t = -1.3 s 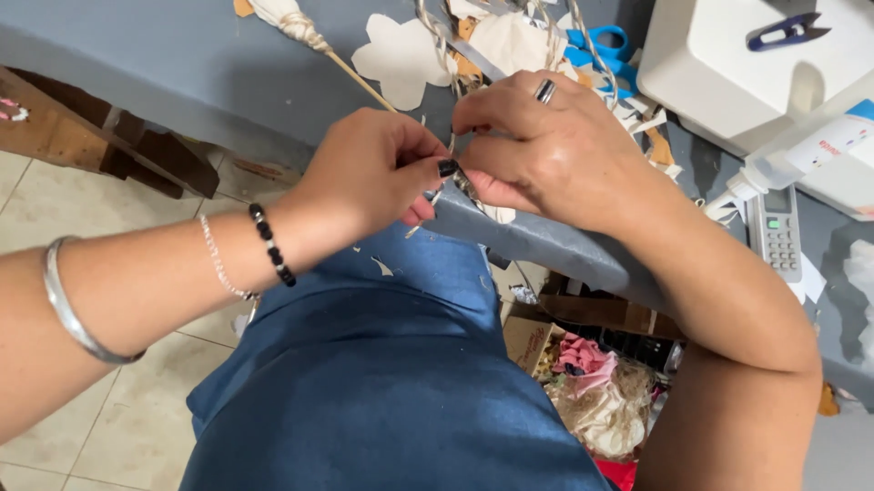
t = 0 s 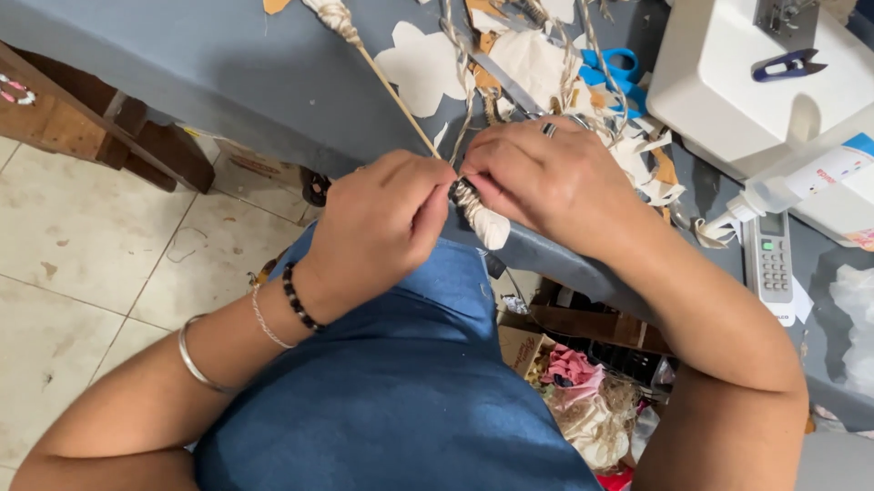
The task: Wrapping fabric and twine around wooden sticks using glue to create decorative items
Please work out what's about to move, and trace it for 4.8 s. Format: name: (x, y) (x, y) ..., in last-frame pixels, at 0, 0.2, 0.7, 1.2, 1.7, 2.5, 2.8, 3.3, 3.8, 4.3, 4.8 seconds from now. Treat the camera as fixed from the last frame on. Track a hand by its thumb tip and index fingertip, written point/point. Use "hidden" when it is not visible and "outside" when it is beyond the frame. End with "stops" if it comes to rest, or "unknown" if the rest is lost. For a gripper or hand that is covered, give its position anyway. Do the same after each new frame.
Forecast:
wooden stick with twine-wrapped white fabric ends: (406, 113) (393, 122) (395, 120) (401, 126) (411, 127) (383, 123) (470, 91) (520, 121) (531, 141) (494, 110) (398, 27)
silver metal scissors: (522, 98) (522, 98) (522, 98) (522, 98) (522, 98) (522, 98) (522, 98) (522, 98) (522, 98) (522, 98) (523, 119)
left hand: (438, 186)/(447, 189) (434, 188)/(435, 214) (439, 183)/(452, 196) (440, 194)/(449, 194) (414, 195)/(437, 207) (393, 155)/(420, 151) (450, 130)/(480, 103) (546, 125)/(569, 128) (574, 150)/(574, 147) (498, 119)/(535, 122) (431, 28)/(478, 31)
right hand: (467, 177)/(475, 166) (461, 175)/(465, 164) (464, 199)/(464, 182) (483, 188)/(484, 178) (490, 185)/(494, 182) (414, 283)/(412, 262) (569, 205)/(594, 173) (609, 185)/(627, 113) (601, 165)/(608, 143) (590, 184)/(701, 119) (563, 174)/(556, 131)

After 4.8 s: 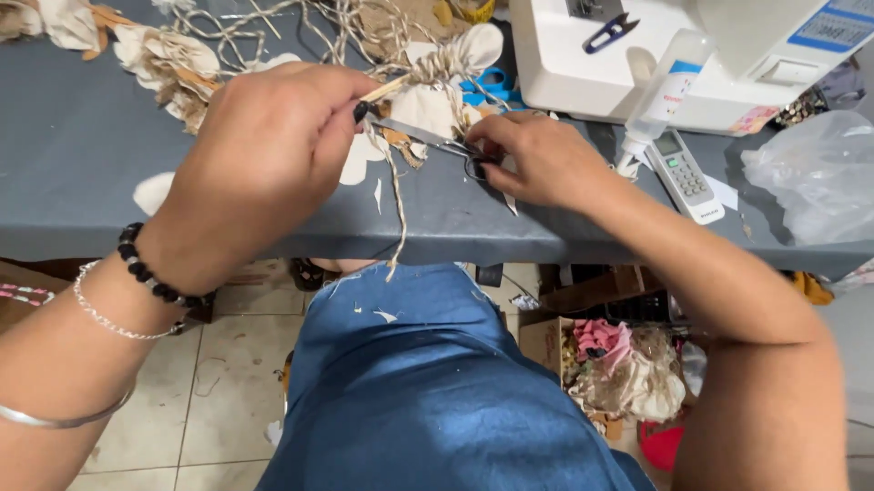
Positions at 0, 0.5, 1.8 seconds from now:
wooden stick with twine-wrapped white fabric ends: (322, 120) (256, 71) (349, 67)
silver metal scissors: (441, 142) (462, 126) outside
left hand: (343, 112)/(375, 101) (250, 44)/(281, 28) (379, 13)/outside
right hand: (490, 169)/(471, 140) (528, 141)/(513, 112) (505, 55)/outside

